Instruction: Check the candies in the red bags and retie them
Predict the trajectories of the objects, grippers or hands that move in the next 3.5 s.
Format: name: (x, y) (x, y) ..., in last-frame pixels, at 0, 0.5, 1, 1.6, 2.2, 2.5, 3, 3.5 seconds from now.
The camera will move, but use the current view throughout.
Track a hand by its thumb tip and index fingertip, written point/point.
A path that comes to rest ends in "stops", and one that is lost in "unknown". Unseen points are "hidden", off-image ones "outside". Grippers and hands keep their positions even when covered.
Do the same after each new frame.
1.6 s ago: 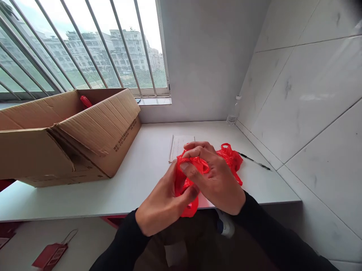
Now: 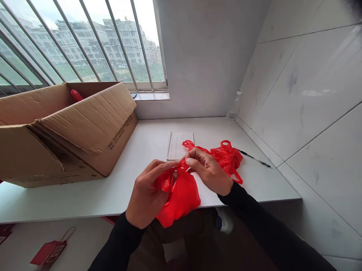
red plastic candy bag: (180, 196) (177, 182) (178, 183) (179, 182) (176, 178) (176, 177) (149, 173) (129, 167)
left hand: (173, 176)/(181, 163) (142, 174)/(150, 172) (161, 175)/(167, 164) (164, 182)/(168, 166) (175, 190)/(178, 172) (174, 191)/(177, 173) (141, 173)/(136, 169) (137, 173)/(120, 165)
right hand: (186, 160)/(186, 165) (200, 156)/(199, 160) (193, 163)/(189, 164) (194, 165)/(186, 166) (181, 187)/(177, 173) (184, 186)/(178, 174) (200, 176)/(194, 174) (205, 172)/(209, 169)

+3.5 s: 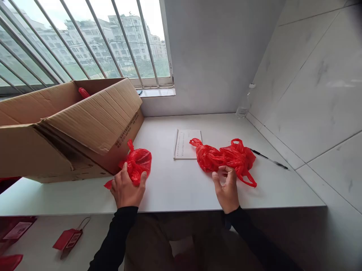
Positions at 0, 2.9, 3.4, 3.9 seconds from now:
open cardboard box: (74, 132) hidden (75, 146) (92, 141)
left hand: (144, 171)/(126, 164) (108, 145)/(126, 134) unknown

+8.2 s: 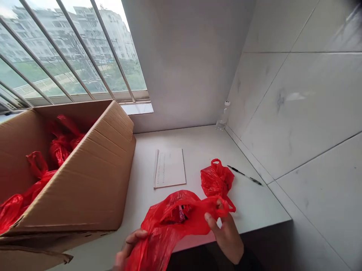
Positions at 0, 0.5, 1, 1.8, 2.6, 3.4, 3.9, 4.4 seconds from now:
red plastic candy bag: (175, 220) (169, 227) (167, 223) (169, 227) (172, 227) (171, 229) (175, 227) (175, 227)
right hand: (208, 213)/(207, 201) (180, 221)/(174, 219) (183, 219)/(178, 213) (175, 223)/(176, 222) (185, 226)/(180, 212) (178, 222)/(171, 217) (188, 215)/(187, 212) (188, 205)/(194, 214)

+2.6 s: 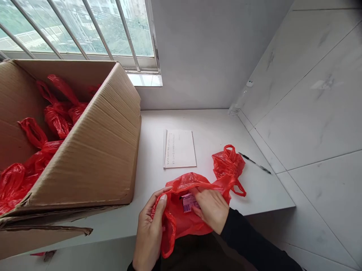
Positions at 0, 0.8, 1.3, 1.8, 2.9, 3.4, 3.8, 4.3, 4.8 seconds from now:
right hand: (197, 204)/(191, 191) (190, 199)/(182, 195) (200, 194)/(198, 192) (201, 185)/(205, 194) (208, 189)/(202, 187) (206, 186)/(202, 185) (208, 186)/(203, 185) (207, 186)/(208, 189) (209, 203)/(203, 197)

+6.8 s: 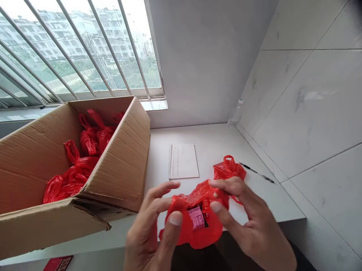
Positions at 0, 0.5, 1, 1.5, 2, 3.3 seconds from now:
red plastic candy bag: (196, 216) (203, 213) (204, 210) (200, 211) (196, 215) (190, 215)
left hand: (179, 209)/(185, 208) (198, 207)/(200, 203) (199, 208)/(205, 207) (204, 209)/(197, 183) (193, 192)/(194, 205) (179, 202)/(190, 186)
right hand: (217, 205)/(210, 186) (198, 204)/(194, 201) (210, 199)/(203, 195) (206, 203)/(195, 200) (204, 191)/(199, 188) (195, 197)/(191, 195)

